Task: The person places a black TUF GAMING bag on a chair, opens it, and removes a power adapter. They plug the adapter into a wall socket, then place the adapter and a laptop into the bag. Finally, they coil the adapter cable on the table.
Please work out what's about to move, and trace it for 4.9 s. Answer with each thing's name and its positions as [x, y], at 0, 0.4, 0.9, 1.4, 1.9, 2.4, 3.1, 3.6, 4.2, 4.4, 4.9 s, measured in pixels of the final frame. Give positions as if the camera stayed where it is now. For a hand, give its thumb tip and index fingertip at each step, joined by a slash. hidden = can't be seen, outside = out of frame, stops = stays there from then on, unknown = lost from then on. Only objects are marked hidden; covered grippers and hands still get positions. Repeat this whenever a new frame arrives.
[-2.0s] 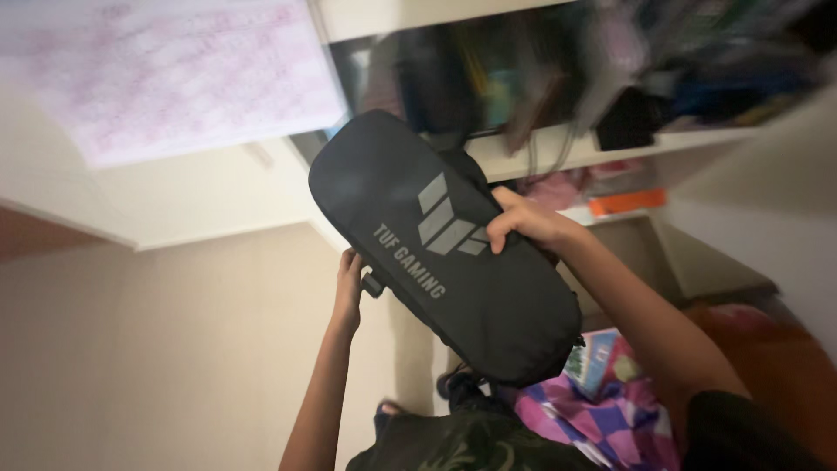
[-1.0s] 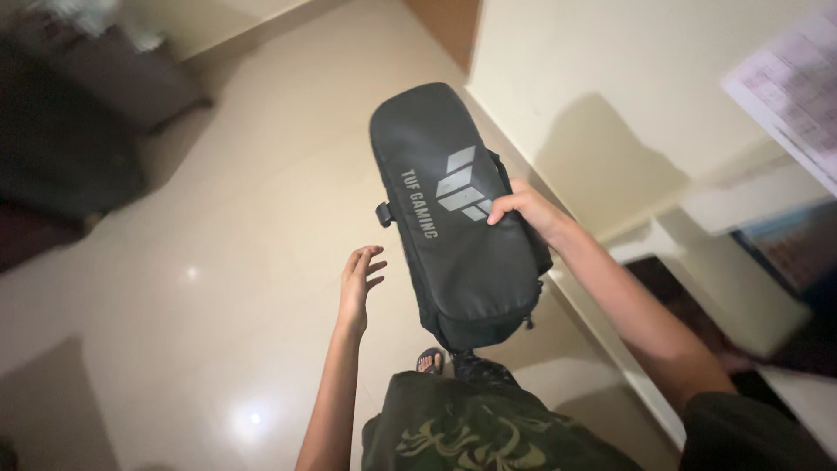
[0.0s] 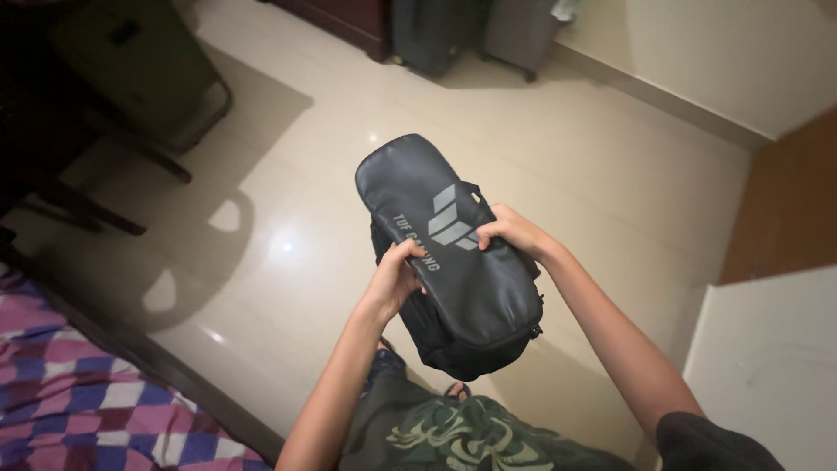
black TUF GAMING bag: [451, 255] [367, 206] [275, 177] [184, 157] [130, 157] [84, 176] [75, 201] [70, 237] [71, 253] [92, 244] [116, 209]
maroon plastic chair: [59, 150] [59, 150] [59, 150] [59, 150] [59, 150] [59, 150] outside outside [126, 96] [147, 104] [161, 74]
left hand: [416, 250]/[419, 244] [337, 218]/[332, 200] [248, 188]/[229, 163] [163, 172]/[118, 162] [106, 169]/[59, 176] [67, 194]/[26, 197] [40, 230]/outside [48, 271]/[5, 269] [40, 289]/outside [48, 278]/[14, 264] [83, 244]/[40, 227]
right hand: [483, 241]/[487, 239] [397, 194]/[396, 195] [305, 155]/[306, 160] [195, 110]/[180, 108] [106, 73]/[82, 72] [19, 49]/outside [50, 76]/[20, 66] [109, 93]/[102, 89] [254, 141]/[249, 139] [278, 133]/[267, 132] [282, 84]/[275, 86]

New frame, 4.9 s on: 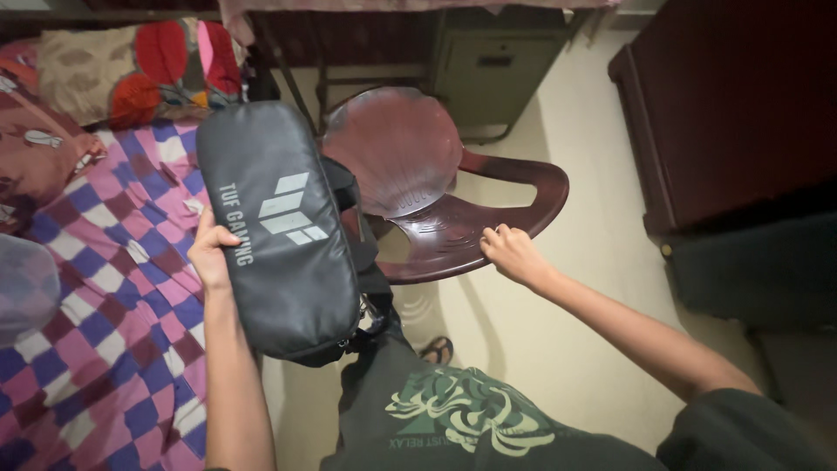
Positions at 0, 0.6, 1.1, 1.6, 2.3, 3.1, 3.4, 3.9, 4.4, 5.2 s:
black TUF GAMING bag: [285, 232] [332, 256] [376, 249] [437, 262] [562, 277] [655, 291] [645, 292] [682, 302] [656, 290] [655, 280]
maroon plastic chair: [425, 190] [498, 272] [531, 264] [601, 293] [703, 342] outside outside outside stops
left hand: [235, 241]/[229, 201] [276, 236]/[283, 206] [325, 225]/[336, 194] [401, 238]/[415, 213] [535, 253]/[544, 234] [659, 270]/[656, 254] [641, 281]/[627, 258] [666, 330]/[681, 309] [643, 363]/[688, 382] [648, 362]/[651, 358]
right hand: [501, 251]/[494, 246] [589, 283]/[591, 279] [622, 252]/[625, 251] [791, 266]/[820, 270] [755, 342]/[811, 336] [774, 337]/[832, 331] [783, 337]/outside [691, 404]/[721, 400] [675, 391]/[668, 393] [668, 381]/[670, 378]

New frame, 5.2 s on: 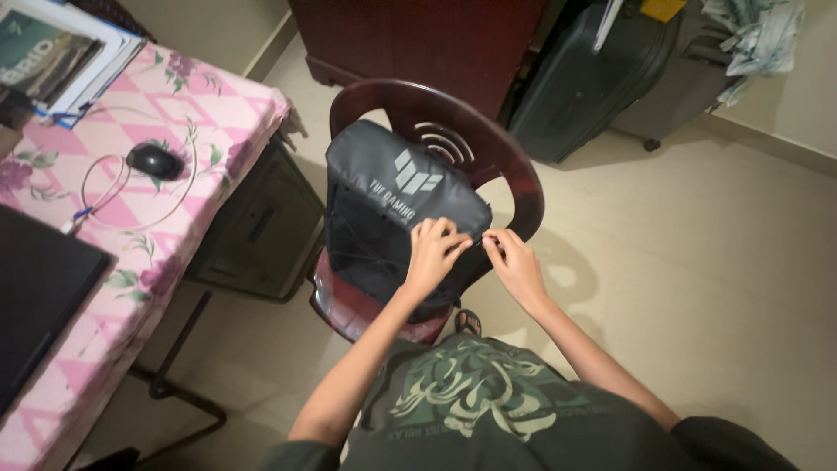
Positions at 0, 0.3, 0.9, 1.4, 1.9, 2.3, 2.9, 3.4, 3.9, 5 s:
black TUF GAMING bag: [399, 209] [401, 201] [403, 200] [415, 206] [425, 213] [417, 211] [417, 208] [412, 221] [403, 224] [412, 240]
left hand: [468, 246]/[466, 241] [464, 251]/[459, 249] [462, 254]/[452, 252] [447, 257]/[438, 260] [445, 253]/[437, 255] [461, 253]/[453, 256] [439, 247]/[430, 253] [355, 209]/[345, 219] [312, 185]/[308, 194] [361, 230]/[360, 236]
right hand: [485, 242]/[485, 237] [476, 251]/[481, 236] [471, 252]/[475, 240] [486, 251]/[490, 242] [492, 249]/[496, 242] [476, 268]/[477, 256] [493, 239]/[494, 236] [491, 242]/[491, 235] [481, 260]/[482, 256] [334, 236]/[339, 229]

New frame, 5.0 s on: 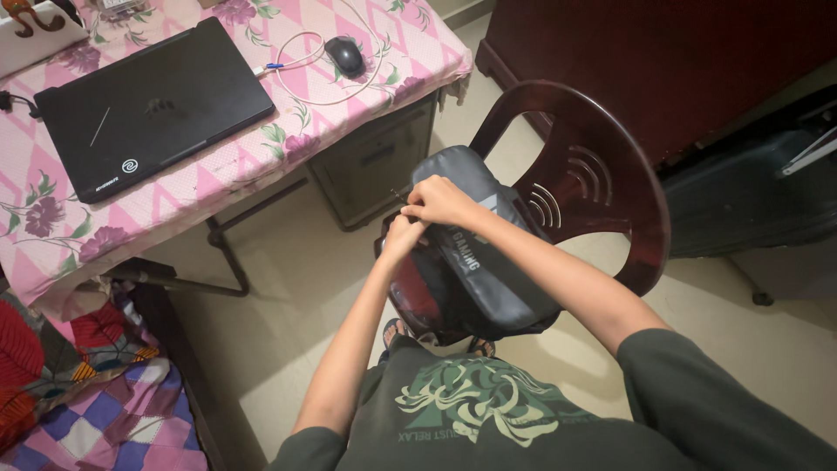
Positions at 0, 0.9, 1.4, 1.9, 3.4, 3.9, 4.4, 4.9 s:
black TUF GAMING bag: [473, 246] [474, 265] [482, 267] [479, 271] [450, 244] [452, 236] [459, 246] [461, 248]
left hand: [431, 216]/[425, 219] [430, 233]/[419, 257] [420, 209]/[408, 224] [414, 210]/[410, 228] [377, 202]/[392, 201] [388, 180]/[414, 177] [439, 246]/[429, 246] [427, 258]/[417, 263]
right hand: [408, 211]/[413, 206] [400, 173]/[408, 171] [390, 189]/[402, 188] [413, 174]/[423, 176] [489, 330]/[482, 257] [509, 302]/[496, 261] [535, 268]/[525, 267] [483, 223]/[498, 196]

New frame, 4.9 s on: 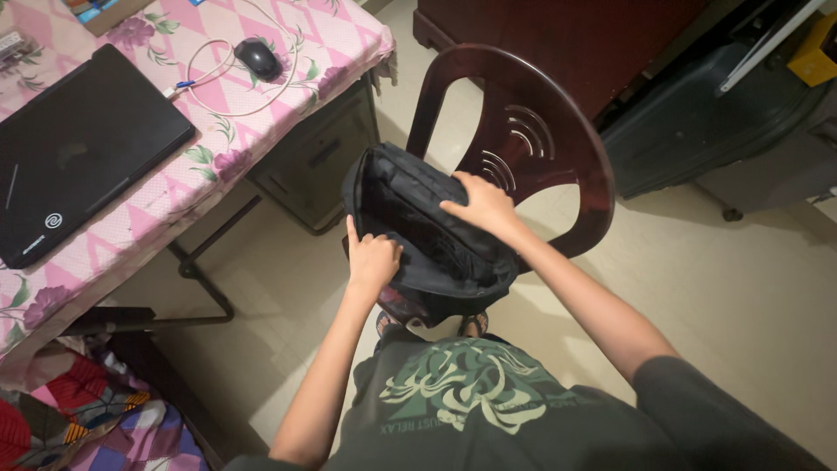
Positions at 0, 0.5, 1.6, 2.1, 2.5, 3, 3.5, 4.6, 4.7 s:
black TUF GAMING bag: [429, 233] [435, 225] [469, 208] [461, 187] stops
black wireless mouse: [258, 59] [258, 59] [258, 59] [258, 59] [258, 59] [255, 47] [263, 38] [252, 199] [252, 211]
left hand: [397, 248]/[388, 255] [374, 259]/[362, 251] [410, 193]/[404, 197] [360, 246]/[366, 244] [308, 242]/[319, 240] [276, 224]/[289, 223] [260, 223]/[273, 223] [269, 231]/[306, 190] [262, 238]/[305, 196]
right hand: [445, 206]/[457, 176] [469, 172]/[476, 166] [499, 176]/[507, 156] [423, 175]/[419, 153] [330, 163]/[326, 147] [290, 88]/[272, 59] [294, 82]/[278, 48] [339, 195]/[324, 212] [337, 205]/[322, 219]

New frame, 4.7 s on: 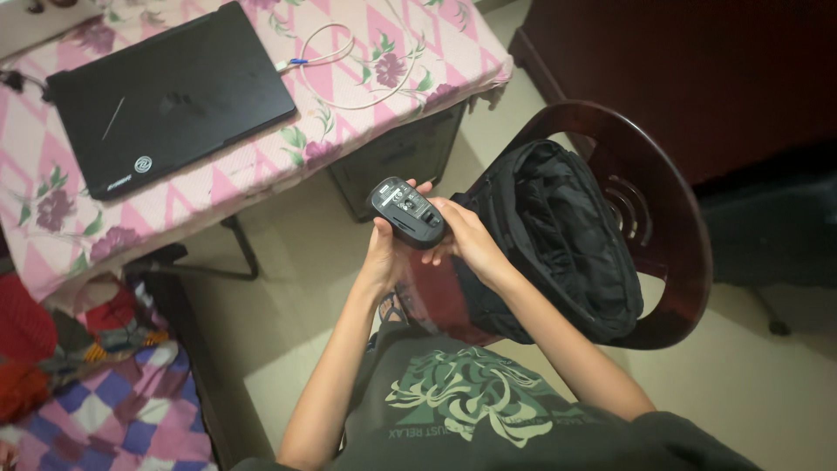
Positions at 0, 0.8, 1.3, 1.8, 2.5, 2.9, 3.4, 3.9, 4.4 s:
black wireless mouse: [408, 212] [267, 270] [106, 265] [50, 260] [35, 208] [16, 193] [1, 186] outside outside
left hand: [374, 223]/[411, 182] [233, 266]/[288, 224] [91, 266]/[149, 228] [12, 271]/[59, 234] outside/[41, 183] outside/[35, 168] outside/[35, 163] outside/[37, 167] outside/[28, 175]
right hand: [445, 202]/[420, 210] [313, 278]/[303, 269] [153, 277]/[143, 266] [59, 232]/[61, 228] [71, 151]/[72, 148] [106, 159]/[106, 158] [131, 168]/[121, 173] [134, 170]/[133, 174] [100, 167]/[98, 172]

